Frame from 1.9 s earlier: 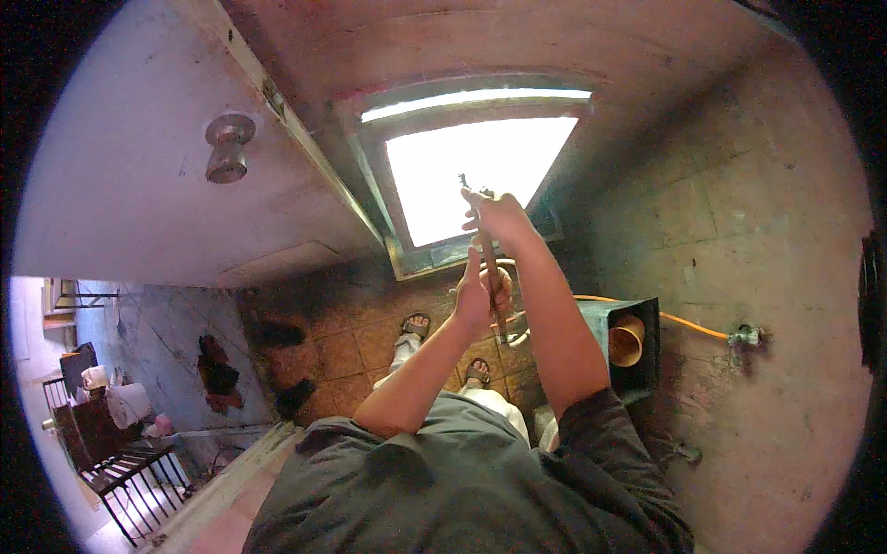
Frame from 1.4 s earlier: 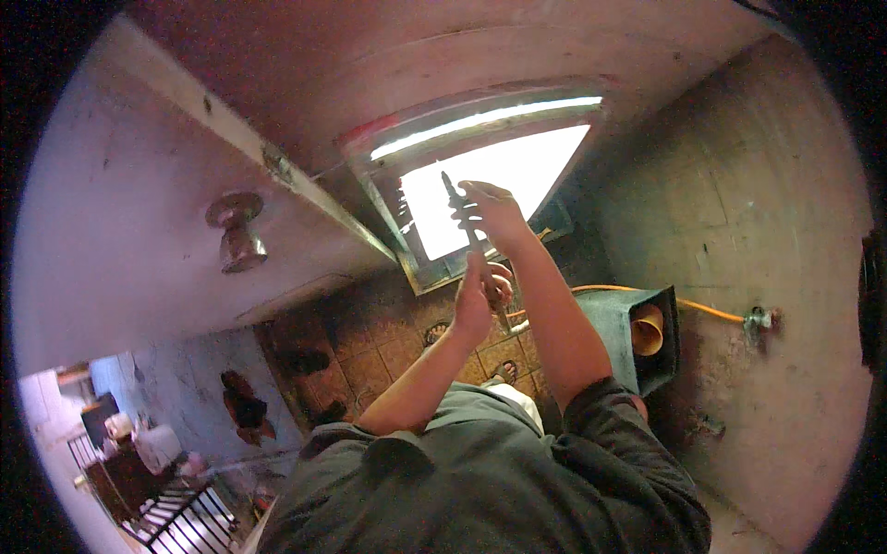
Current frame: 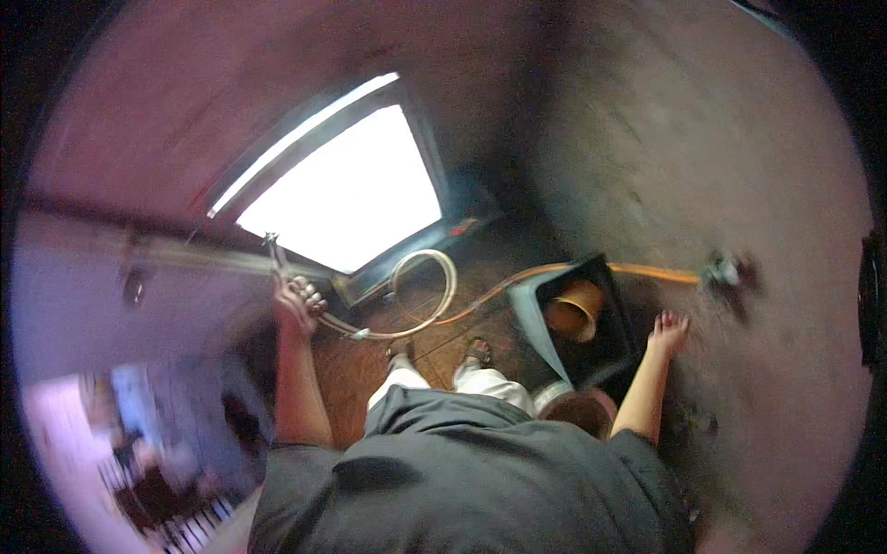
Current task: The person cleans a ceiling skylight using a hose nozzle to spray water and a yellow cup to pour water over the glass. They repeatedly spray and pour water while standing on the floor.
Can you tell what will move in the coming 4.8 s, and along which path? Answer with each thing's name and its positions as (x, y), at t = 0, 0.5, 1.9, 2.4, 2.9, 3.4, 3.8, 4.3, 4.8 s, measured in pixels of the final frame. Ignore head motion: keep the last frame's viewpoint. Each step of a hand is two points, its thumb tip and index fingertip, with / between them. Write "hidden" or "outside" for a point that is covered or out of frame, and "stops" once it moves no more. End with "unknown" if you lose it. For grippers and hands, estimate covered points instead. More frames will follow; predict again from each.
orange hose with spray nozzle: (333, 324) (308, 277) (310, 270) (317, 265) (336, 257) (348, 247) (359, 236) (373, 223) (433, 227)
left hand: (275, 274)/(294, 293) (296, 274)/(320, 287) (267, 209)/(279, 199) (271, 201)/(285, 192) stops
right hand: (686, 312)/(674, 308) (289, 239)/(306, 223) (276, 228)/(281, 216) (282, 218)/(286, 206) (300, 205)/(305, 195) (314, 194)/(316, 184) (326, 182)/(328, 173) (339, 166)/(343, 159) (407, 160)/(412, 152)

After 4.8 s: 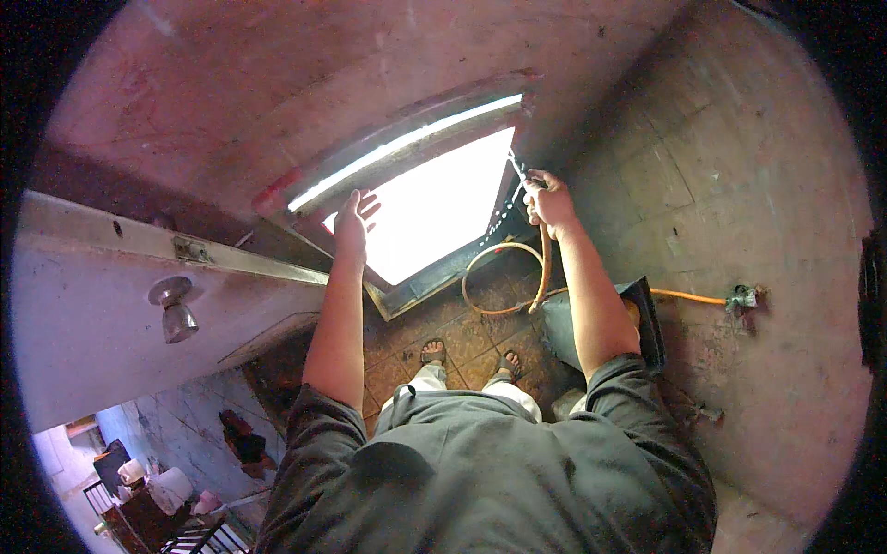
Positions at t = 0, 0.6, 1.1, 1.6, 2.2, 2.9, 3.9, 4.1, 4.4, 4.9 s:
orange hose with spray nozzle: (546, 252) (575, 264) (575, 265) (567, 284) (536, 332) (557, 345) (602, 375) (601, 378) (607, 384) (620, 382)
rectangular framed screen panel: (430, 205) (430, 205) (430, 205) (430, 205) (430, 205) (430, 205) (440, 211) (456, 241) (477, 290) (474, 287)
left hand: (354, 193)/(367, 191) (350, 208)/(365, 200) (345, 221)/(360, 215) (562, 293)/(562, 294) (544, 277)/(545, 299) (563, 298)/(565, 308) (404, 212)/(386, 184) (434, 265)/(419, 239) (494, 343)/(491, 327) (472, 284)/(463, 285)
right hand: (527, 182)/(527, 174) (560, 188)/(558, 179) (564, 187)/(561, 179) (594, 234)/(595, 230) (728, 319)/(728, 318) (684, 303)/(672, 306) (623, 327)/(620, 323) (624, 331)/(621, 326) (627, 338)/(624, 335) (634, 336)/(630, 335)

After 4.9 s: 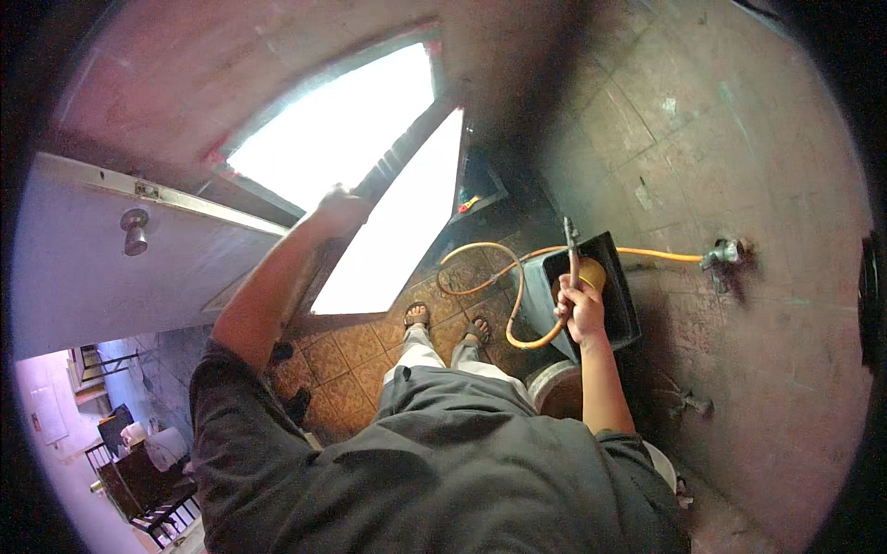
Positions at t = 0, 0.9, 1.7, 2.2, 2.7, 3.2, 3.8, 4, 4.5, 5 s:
orange hose with spray nozzle: (549, 337) (545, 325) (560, 394) (605, 461) (595, 438) (560, 408) (525, 376) (509, 347) (446, 291) (415, 317)
rectangular framed screen panel: (395, 229) (373, 201) (368, 203) (363, 212) (377, 193) (374, 172) (362, 158) stops
left hand: (364, 213)/(360, 216) (315, 160)/(319, 163) (308, 152)/(308, 153) (274, 141)/(280, 152) (322, 139)/(328, 143) (347, 131)/(350, 130) (372, 154)/(378, 152) (499, 276)/(505, 277) (435, 226)/(445, 259) (372, 252)/(397, 282)
right hand: (566, 282)/(563, 281) (559, 278)/(557, 272) (585, 349)/(585, 342) (640, 421)/(636, 419) (629, 393)/(626, 392) (587, 358)/(587, 355) (544, 325)/(546, 322) (535, 293)/(535, 284) (707, 302)/(691, 302) (733, 284)/(720, 287)

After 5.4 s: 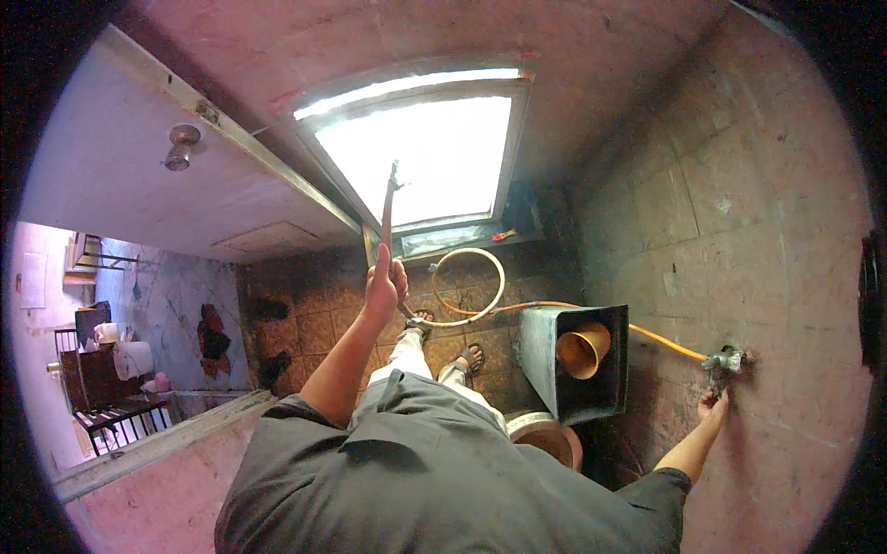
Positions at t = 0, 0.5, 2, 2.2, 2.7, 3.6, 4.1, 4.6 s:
orange hose with spray nozzle: (409, 313) (370, 280) (360, 260) (360, 260) (356, 258) (357, 258) (357, 261) (358, 251)
left hand: (376, 246)/(397, 283) (324, 217)/(344, 246) (314, 200)/(331, 226) (313, 201)/(331, 227) (310, 198)/(328, 225) (311, 198)/(329, 225) (316, 198)/(334, 225) (334, 197)/(353, 226)
right hand: (726, 386)/(716, 387) (727, 388)/(717, 388) (727, 393)/(718, 394) (728, 394)/(718, 393) (726, 392)/(715, 390) (720, 396)/(717, 391) (669, 372)/(673, 376) (365, 178)/(378, 165)

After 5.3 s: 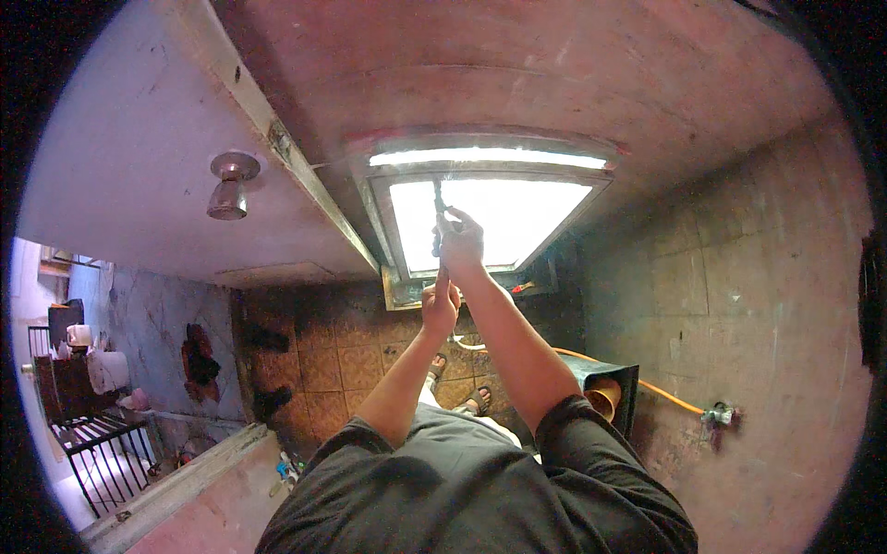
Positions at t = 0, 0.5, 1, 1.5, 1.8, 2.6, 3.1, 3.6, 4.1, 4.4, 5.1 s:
orange hose with spray nozzle: (443, 280) (464, 276) (476, 276) (497, 276) (511, 282) (540, 289) (563, 287) (584, 284) (596, 283) (596, 288) (593, 297)
left hand: (445, 276)/(448, 274) (463, 269)/(484, 282) (482, 271)/(497, 273) (498, 262)/(506, 297) (510, 258)/(528, 285) (392, 251)/(407, 257) (374, 202)/(357, 172) (362, 209)/(355, 173) (364, 201)/(355, 174) stops
right hand: (438, 219)/(442, 212) (460, 217)/(466, 210) (475, 212)/(479, 206) (500, 215)/(503, 209) (509, 220)/(513, 213) (541, 221)/(543, 214) (570, 214)/(565, 212) (594, 216)/(589, 221) (608, 216)/(605, 222) (608, 223)/(604, 229) (604, 234)/(599, 239)

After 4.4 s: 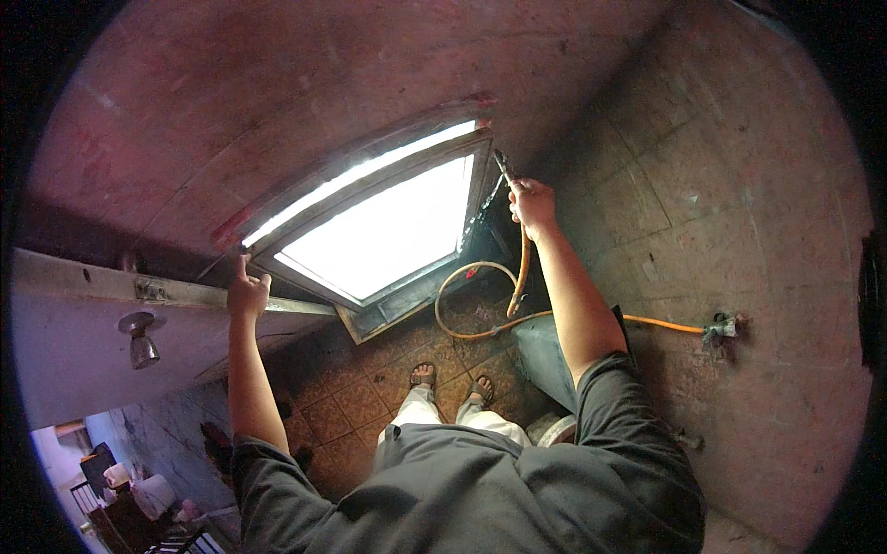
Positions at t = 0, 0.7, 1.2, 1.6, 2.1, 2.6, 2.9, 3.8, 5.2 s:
orange hose with spray nozzle: (525, 256) (528, 266) (529, 272) (527, 278) (527, 285) (521, 292) (497, 292) (490, 286) (493, 303)
right hand: (511, 183)/(509, 190) (512, 195)/(509, 203) (512, 203)/(510, 211) (511, 210)/(508, 218) (509, 218)/(506, 226) (507, 227)/(510, 239) (484, 222)/(487, 233) (480, 214)/(485, 215) (480, 231)/(485, 245)

